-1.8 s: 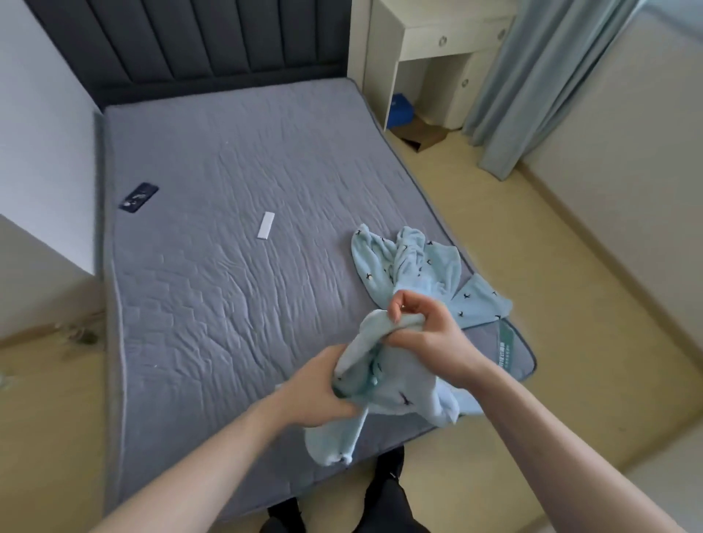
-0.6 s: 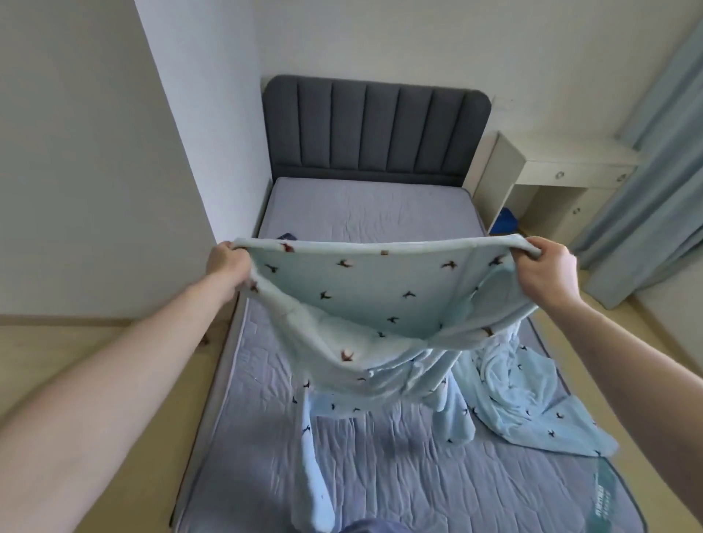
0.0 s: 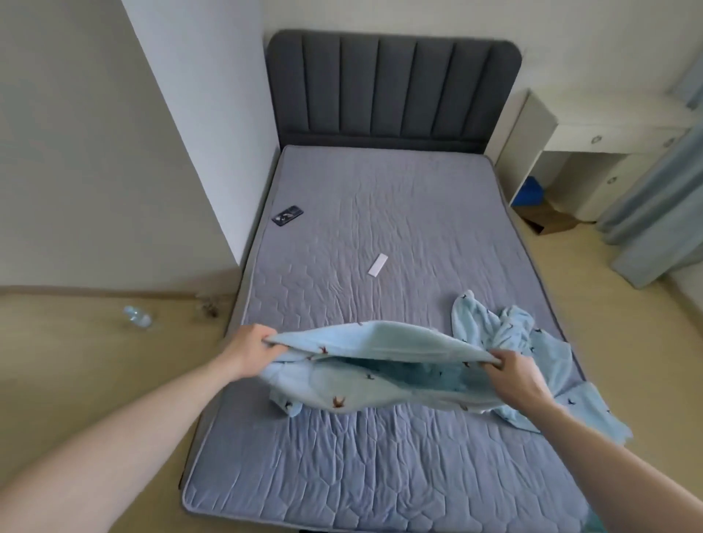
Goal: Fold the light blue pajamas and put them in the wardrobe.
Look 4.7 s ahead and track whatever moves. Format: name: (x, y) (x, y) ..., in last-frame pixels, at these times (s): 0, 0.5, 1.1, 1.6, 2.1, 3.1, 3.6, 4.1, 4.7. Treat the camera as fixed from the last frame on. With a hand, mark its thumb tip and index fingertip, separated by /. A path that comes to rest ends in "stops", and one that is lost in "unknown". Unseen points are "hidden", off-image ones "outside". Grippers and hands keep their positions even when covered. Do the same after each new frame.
light blue penguin-print pajama top: (379, 368) (367, 457) (367, 457) (366, 415) (360, 386) (359, 409) (358, 396) (353, 381) (353, 378)
left hand: (282, 348)/(260, 353) (308, 512)/(299, 518) (301, 383)/(276, 365) (276, 317)/(278, 311) (266, 336)/(260, 314) (300, 404)/(296, 402) (311, 357)/(308, 333) (293, 340)/(295, 338) (285, 343)/(281, 327)
right hand: (489, 367)/(488, 377) (459, 506)/(447, 506) (388, 371)/(417, 359) (426, 327)/(425, 326) (393, 368)/(409, 352) (394, 429)/(402, 429) (371, 340)/(380, 325) stops

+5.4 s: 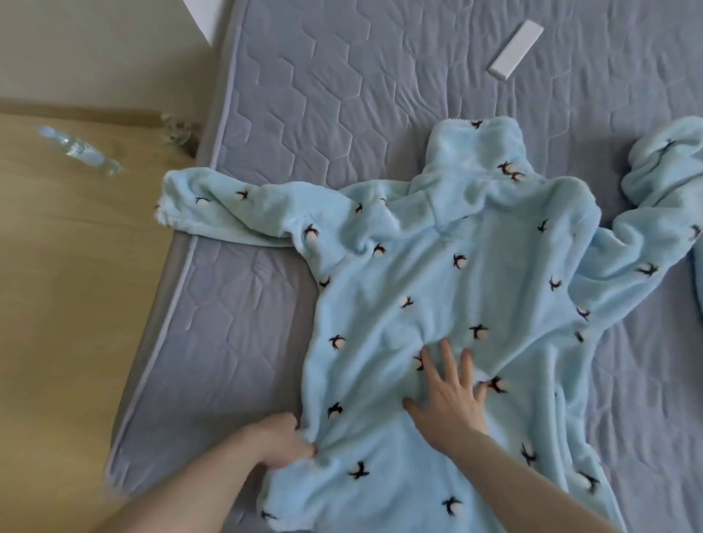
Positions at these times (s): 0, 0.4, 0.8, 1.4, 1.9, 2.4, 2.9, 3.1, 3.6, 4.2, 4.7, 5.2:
light blue penguin-print pajama top: (439, 324) (439, 319) (442, 317) (465, 348) (466, 367) (467, 367) (494, 340) (494, 340) (504, 328) (480, 380) (454, 367) (443, 371)
left hand: (322, 452)/(295, 441) (244, 200)/(218, 220) (271, 200)/(267, 192) (381, 337)/(393, 350) (296, 429)/(333, 433) (374, 404)/(374, 346) (459, 317)/(467, 269) (453, 348)/(467, 276) (445, 345)/(461, 272) (434, 323)/(435, 287) (497, 460)/(489, 416) outside
right hand: (404, 393)/(428, 342) (368, 379)/(391, 324) (372, 384)/(387, 328) (483, 359)/(477, 350) (323, 499)/(337, 498) (509, 442)/(527, 397) (594, 330)/(615, 314) (648, 256)/(677, 259) (644, 217)/(637, 219) (621, 400)/(570, 368) (564, 420)/(611, 418) (570, 509)/(561, 470)

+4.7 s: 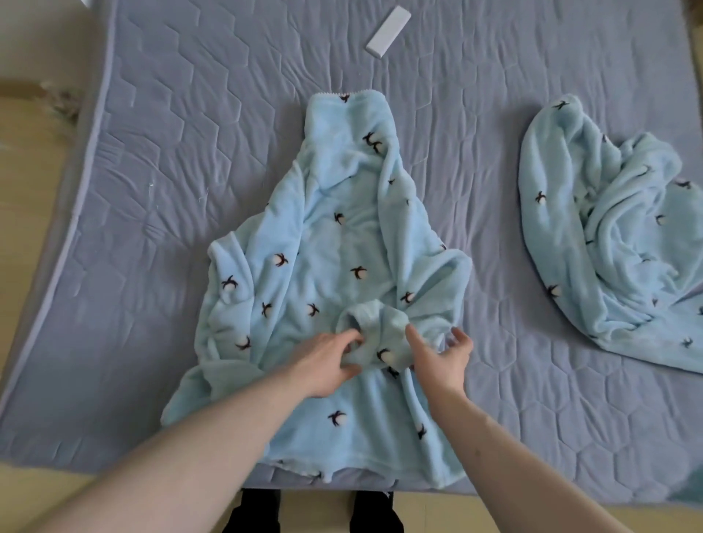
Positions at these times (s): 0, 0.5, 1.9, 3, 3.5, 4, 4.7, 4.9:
light blue penguin-print pajama top: (335, 302) (328, 308) (334, 301) (317, 271) (324, 337) (336, 347) (327, 355) (327, 357)
left hand: (362, 367)/(361, 336) (291, 444)/(300, 432) (257, 399)/(244, 372) (293, 212)/(277, 207) (288, 208)/(290, 242) (317, 270)/(313, 275) (301, 312)/(268, 311) (300, 312)/(288, 312)
right hand: (409, 325)/(450, 324) (417, 395)/(414, 370) (392, 395)/(415, 356) (356, 171)/(357, 150) (384, 324)/(372, 320) (381, 341)/(352, 342) (371, 355)/(378, 314) (374, 341)/(395, 330)

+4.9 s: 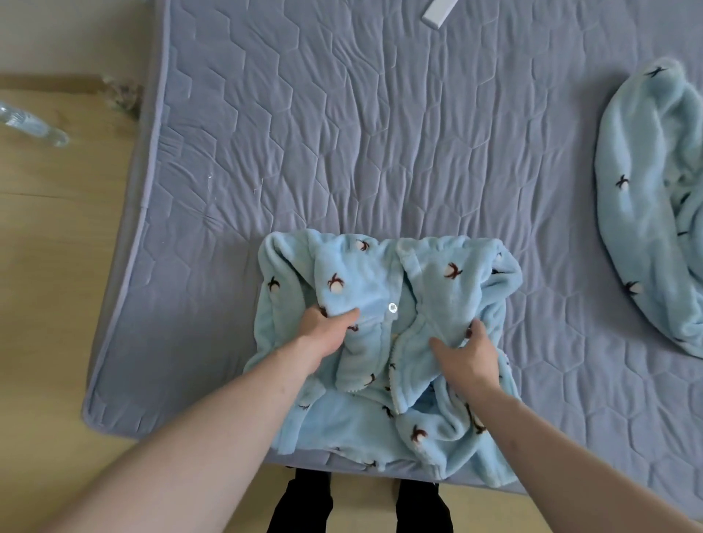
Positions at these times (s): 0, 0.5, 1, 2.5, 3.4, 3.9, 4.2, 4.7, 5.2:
light blue penguin-print pajama top: (384, 352) (382, 351) (383, 352) (385, 247) (377, 256) (389, 251) (379, 254) (378, 255) (376, 265)
left hand: (357, 306)/(344, 305) (318, 320)/(299, 316) (258, 374)/(233, 356) (281, 189)/(269, 186) (372, 169)/(342, 182) (363, 202)/(357, 176) (339, 222)/(312, 196) (331, 219)/(305, 206) (310, 247)/(288, 218)
right hand: (433, 337)/(454, 326) (428, 346)/(436, 344) (470, 382)/(506, 370) (492, 190)/(485, 195) (410, 243)/(413, 245) (447, 249)/(470, 212) (431, 245)/(449, 229) (452, 234)/(504, 214) (447, 262)/(469, 249)

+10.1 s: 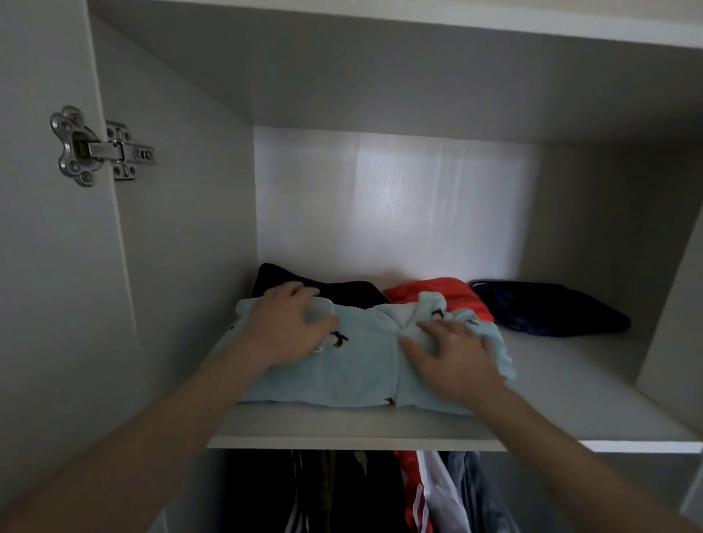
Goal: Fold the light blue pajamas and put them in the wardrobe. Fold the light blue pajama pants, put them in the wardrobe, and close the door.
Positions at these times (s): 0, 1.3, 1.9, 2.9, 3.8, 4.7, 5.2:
light blue penguin-print pajama top: (368, 354) (588, 458) hidden hidden hidden hidden hidden
left hand: (336, 314)/(317, 288) outside unknown

